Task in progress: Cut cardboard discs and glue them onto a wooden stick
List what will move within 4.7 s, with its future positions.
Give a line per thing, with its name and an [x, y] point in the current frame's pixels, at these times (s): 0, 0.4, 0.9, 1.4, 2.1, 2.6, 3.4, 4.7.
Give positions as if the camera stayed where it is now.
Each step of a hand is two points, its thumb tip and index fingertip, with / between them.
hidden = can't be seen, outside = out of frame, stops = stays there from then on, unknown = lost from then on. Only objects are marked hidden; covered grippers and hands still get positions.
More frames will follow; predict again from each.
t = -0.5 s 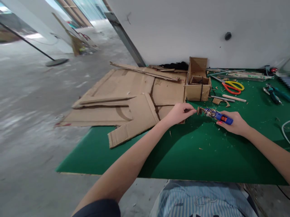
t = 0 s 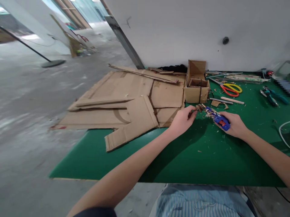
blue hot glue gun: [218, 119] [230, 103] [228, 106] [227, 112] [228, 113] [225, 114] [223, 112] [226, 105]
wooden stick with cardboard discs: [199, 108] [199, 107] [205, 112] [205, 117] [202, 116] [200, 107] [201, 110] [196, 103]
left hand: [196, 112]/[196, 114] [198, 111]/[196, 113] [202, 115]/[200, 120] [203, 118]/[197, 123] [199, 116]/[194, 121] [196, 111]/[196, 113] [195, 112]/[198, 113] [189, 109]/[193, 108]
right hand: [217, 124]/[216, 117] [228, 108]/[222, 114] [223, 114]/[219, 117] [223, 119]/[218, 123] [224, 121]/[220, 124] [222, 121]/[218, 125] [222, 118]/[219, 123] [223, 112]/[219, 114]

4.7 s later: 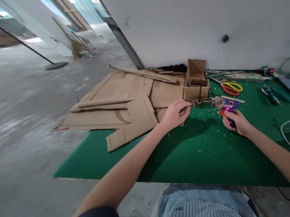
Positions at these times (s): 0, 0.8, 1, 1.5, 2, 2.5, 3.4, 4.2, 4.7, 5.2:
blue hot glue gun: [227, 104] [236, 100] [236, 101] [235, 99] [240, 93] [216, 121] [214, 121] [215, 123] stops
wooden stick with cardboard discs: [195, 103] [193, 100] [191, 98] [198, 103] [194, 102] [195, 105] [195, 105] stops
left hand: [189, 108]/[192, 107] [191, 104]/[192, 107] [191, 104]/[191, 106] [194, 107]/[193, 111] [191, 107]/[192, 111] [192, 108]/[191, 113] [193, 107]/[192, 113] [198, 108]/[196, 114] [198, 108]/[196, 114] [196, 108]/[194, 116]
right hand: [223, 111]/[220, 114] [240, 105]/[245, 95] [239, 106]/[244, 96] [238, 107]/[239, 94] [243, 103]/[245, 91] [220, 125]/[214, 115] stops

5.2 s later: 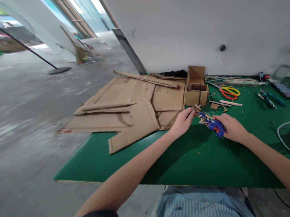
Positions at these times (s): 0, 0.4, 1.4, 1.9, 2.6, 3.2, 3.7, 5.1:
blue hot glue gun: [214, 125] [215, 127] [217, 125] [219, 121] [216, 125] [216, 125] [217, 126] [218, 126]

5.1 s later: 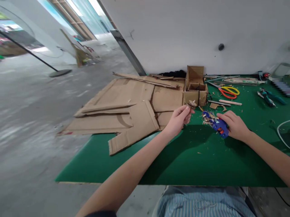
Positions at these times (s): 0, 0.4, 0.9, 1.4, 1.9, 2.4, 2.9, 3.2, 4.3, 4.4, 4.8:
blue hot glue gun: [217, 125] [217, 125] [217, 125] [217, 126] [220, 118] [220, 110] [218, 111] [217, 112] [218, 114] [220, 113] [228, 109]
wooden stick with cardboard discs: [192, 104] [198, 110] [197, 108] [196, 108] [198, 109] [199, 110] [198, 109] [198, 110] [199, 117] [197, 112] [194, 105]
left hand: [192, 107]/[193, 114] [198, 115]/[195, 117] [196, 113]/[193, 116] [196, 111]/[193, 116] [198, 113]/[195, 115] [199, 113]/[194, 117] [197, 112]/[195, 115] [194, 112]/[194, 114] [193, 115]/[196, 116] [192, 112]/[194, 113] [193, 109]/[191, 111]
right hand: [222, 123]/[215, 115] [220, 125]/[213, 116] [219, 127]/[213, 117] [218, 128]/[212, 118] [215, 125]/[214, 120] [219, 116]/[216, 122] [217, 115]/[218, 126] [218, 115]/[221, 126] [220, 116]/[220, 124] [222, 116]/[221, 123] [223, 117]/[223, 116]

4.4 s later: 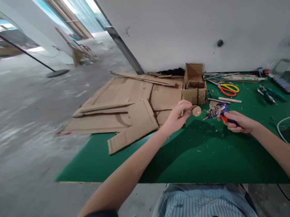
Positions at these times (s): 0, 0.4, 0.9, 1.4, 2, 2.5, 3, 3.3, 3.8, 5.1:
blue hot glue gun: [219, 112] [228, 107] [218, 121] [215, 123] [214, 125] [224, 120] [230, 112] [232, 102] [254, 92] [251, 98]
wooden stick with cardboard discs: [196, 111] [193, 104] [196, 107] [197, 108] [187, 100] [193, 103] [194, 105] [194, 104] [193, 105] [198, 109]
left hand: [191, 111]/[193, 112] [192, 107]/[191, 110] [196, 112]/[192, 114] [197, 113]/[192, 117] [190, 105]/[185, 110] [194, 108]/[189, 111] [195, 110]/[191, 113] [194, 109]/[191, 112] [193, 107]/[192, 111] [197, 111]/[198, 117]
right hand: [222, 114]/[221, 121] [223, 115]/[223, 114] [223, 120]/[216, 109] [223, 120]/[214, 112] [223, 120]/[213, 115] [224, 120]/[220, 110] [224, 120]/[223, 117] [227, 108]/[229, 109] [252, 100]/[264, 89] [202, 120]/[199, 103]

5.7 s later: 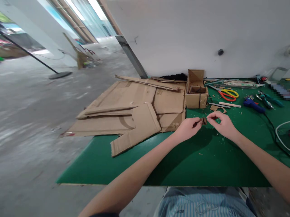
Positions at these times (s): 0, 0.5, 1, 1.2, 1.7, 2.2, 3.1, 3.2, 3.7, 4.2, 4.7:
left hand: [202, 122]/[198, 129] [202, 124]/[201, 127] [201, 125]/[201, 128] [200, 126]/[201, 128] [200, 126]/[201, 128] [199, 123]/[198, 129] [200, 124]/[198, 128] [199, 125]/[198, 127] [199, 124]/[197, 128] [199, 124]/[197, 128] [196, 122]/[198, 122]
right hand: [209, 119]/[208, 120] [209, 122]/[209, 124] [208, 122]/[208, 124] [208, 123]/[208, 126] [208, 124]/[208, 127] [207, 121]/[206, 123] [207, 122]/[206, 124] [207, 122]/[206, 124] [207, 122]/[206, 124] [207, 122]/[206, 124] [206, 124]/[205, 118]

